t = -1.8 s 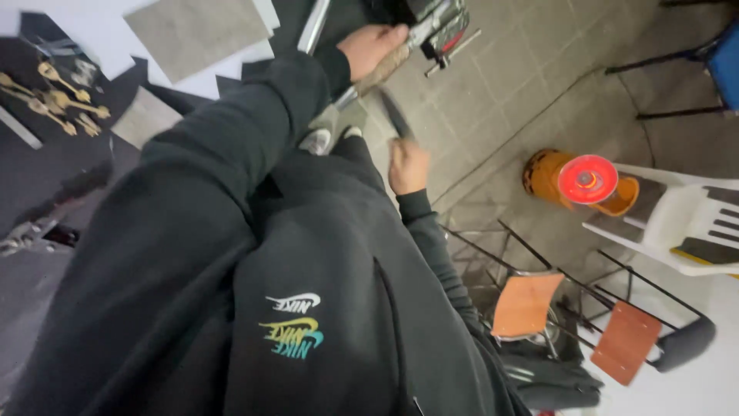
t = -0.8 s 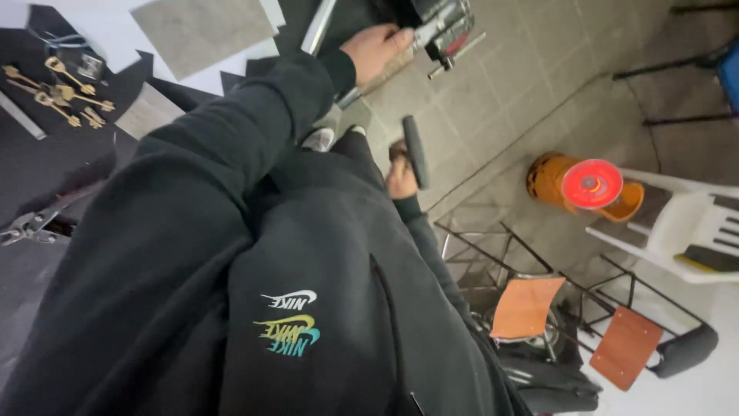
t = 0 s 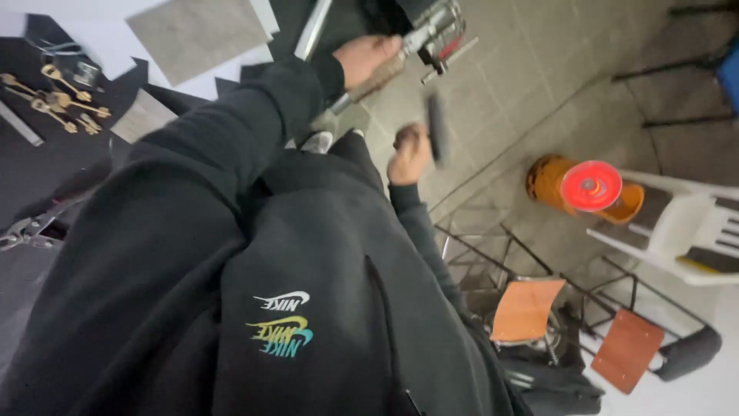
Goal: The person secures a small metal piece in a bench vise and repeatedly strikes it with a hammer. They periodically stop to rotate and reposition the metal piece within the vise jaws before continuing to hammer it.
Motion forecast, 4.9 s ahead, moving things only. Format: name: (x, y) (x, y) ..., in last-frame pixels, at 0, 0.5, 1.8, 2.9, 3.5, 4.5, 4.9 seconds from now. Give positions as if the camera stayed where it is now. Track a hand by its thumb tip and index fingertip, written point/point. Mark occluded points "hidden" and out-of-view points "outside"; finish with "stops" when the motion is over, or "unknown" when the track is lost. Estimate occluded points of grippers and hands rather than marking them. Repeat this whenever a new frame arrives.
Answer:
black-headed hammer with metal handle: (427, 132) (434, 124) (142, 50) stops
rusty split metal sleeve: (376, 77) (377, 78) (227, 109) (232, 129) (224, 126) (232, 87) (236, 104)
left hand: (399, 46)/(398, 57) (397, 50)/(397, 55) (228, 161)/(178, 82) (198, 114)/(202, 105) (211, 114)/(210, 105) (248, 149)/(167, 90) (243, 131)/(213, 50)
right hand: (411, 131)/(402, 135) (418, 126)/(410, 128) (274, 129)/(235, 81) (236, 108)/(220, 133) (220, 159)/(227, 136) (255, 29)/(207, 41) (239, 90)/(226, 34)

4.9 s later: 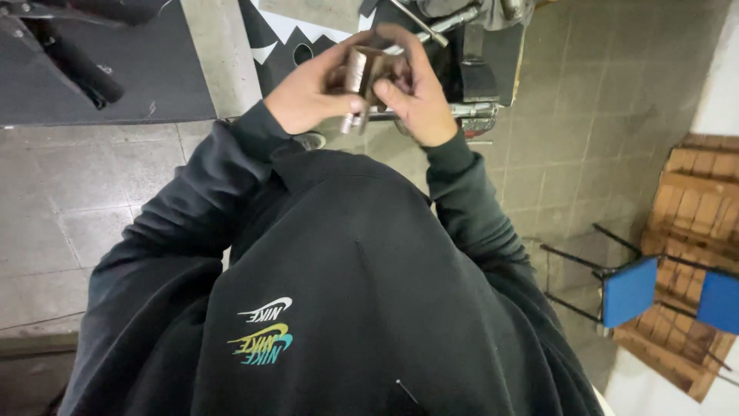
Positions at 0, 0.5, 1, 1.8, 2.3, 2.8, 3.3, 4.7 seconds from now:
black-headed hammer with metal handle: (408, 13) (443, 28) (495, 58) (515, 184) (522, 200) (494, 211) (447, 192) (451, 190)
rusty split metal sleeve: (361, 87) (319, 93) (353, 102) (385, 133) (414, 148) (416, 158) (415, 155) hidden
left hand: (359, 111)/(368, 35) (301, 60)/(339, 70) (354, 68)/(369, 93) (403, 126)/(385, 124) (433, 129)/(432, 141) (439, 152)/(427, 166) (434, 150)/(424, 162) unknown
right hand: (379, 79)/(389, 32) (445, 40)/(459, 25) (475, 58)/(479, 55) (494, 215)/(495, 214) (481, 227)/(482, 216) (456, 227)/(449, 224) (420, 212)/(416, 213) (430, 214)/(425, 209)

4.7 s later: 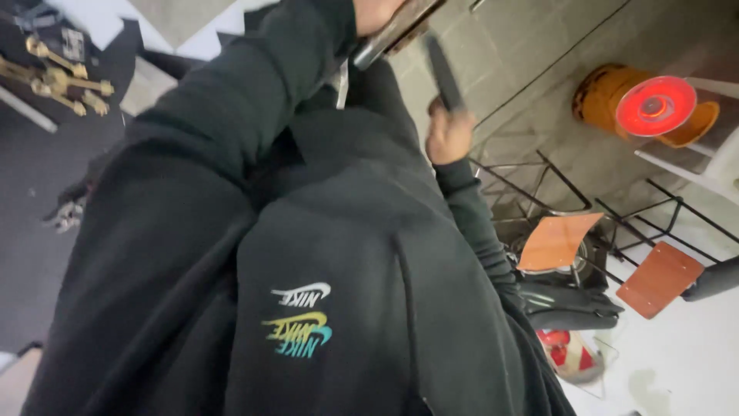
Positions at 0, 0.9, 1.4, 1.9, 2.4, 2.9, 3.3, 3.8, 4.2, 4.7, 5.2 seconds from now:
black-headed hammer with metal handle: (443, 88) (457, 114) (434, 79) (421, 88) (413, 114) (420, 115) (410, 101) (432, 98) (431, 81) (449, 64) (468, 71)
rusty split metal sleeve: hidden (424, 14) (411, 11) (417, 14) (417, 34) (427, 29) (414, 32) (419, 30) (401, 31) (401, 31) (408, 38)
right hand: (449, 117)/(443, 111) (438, 123)/(433, 124) (439, 121)/(436, 113) (437, 116)/(436, 112) (427, 118)/(428, 117) (423, 118)/(427, 119) (425, 115)/(428, 112) (435, 115)/(433, 110) (439, 105)/(437, 109) (451, 92)/(446, 102) (456, 96)/(450, 98)

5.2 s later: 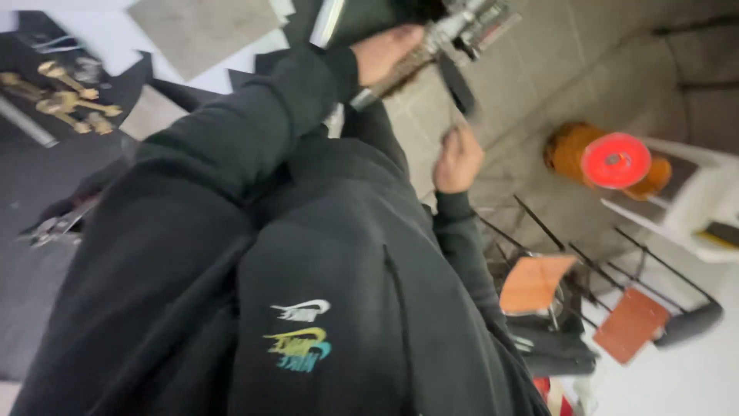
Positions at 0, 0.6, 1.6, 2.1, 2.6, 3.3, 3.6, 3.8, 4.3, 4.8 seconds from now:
black-headed hammer with metal handle: (457, 102) (425, 95) (427, 103) (426, 108) (434, 106) (476, 109) (449, 70) (341, 52) (160, 54) (160, 54)
rusty split metal sleeve: (403, 72) (401, 50) (404, 56) (399, 61) (405, 58) (321, 83) (307, 62) (294, 92) (270, 106) (304, 77)
left hand: (415, 29)/(425, 27) (418, 30)/(427, 20) (419, 22)/(433, 23) (419, 22)/(430, 31) (416, 21)/(426, 23) (337, 102)/(336, 65) (322, 104)/(330, 43) (315, 138)/(318, 68) (304, 164)/(300, 89) (255, 34)/(335, 38)
right hand: (447, 124)/(441, 126) (436, 131)/(435, 137) (429, 129)/(427, 133) (428, 127)/(428, 132) (426, 127)/(425, 133) (459, 129)/(446, 144) (445, 91)/(437, 98) (381, 55)/(383, 35) (314, 42)/(321, 2) (338, 98)/(308, 73)

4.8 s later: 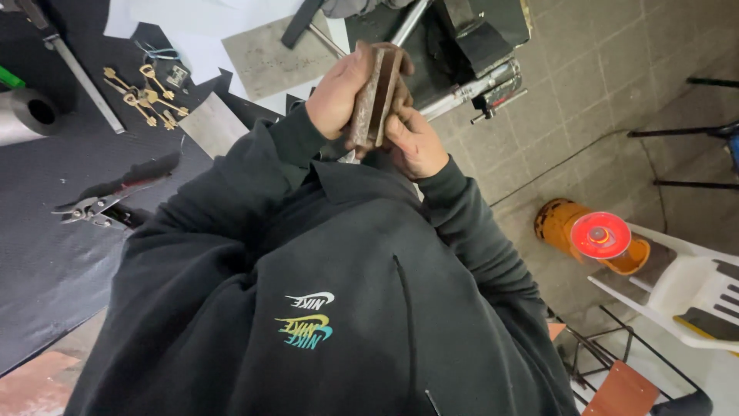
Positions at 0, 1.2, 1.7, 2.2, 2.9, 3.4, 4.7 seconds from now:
rusty split metal sleeve: (375, 98) (395, 98) (392, 94) (388, 111) (386, 116) (385, 113) (324, 83)
left hand: (362, 52)/(410, 71) (396, 32)/(420, 73) (401, 49)/(431, 61) (388, 75)/(425, 74) (413, 61)/(414, 82) (399, 54)/(422, 71) (330, 92)/(340, 38)
right hand: (395, 121)/(369, 103) (408, 118)/(382, 103) (410, 110)/(380, 93) (412, 113)/(381, 104) (409, 116)/(374, 113) (414, 115)/(372, 111) (389, 39)/(394, 47)

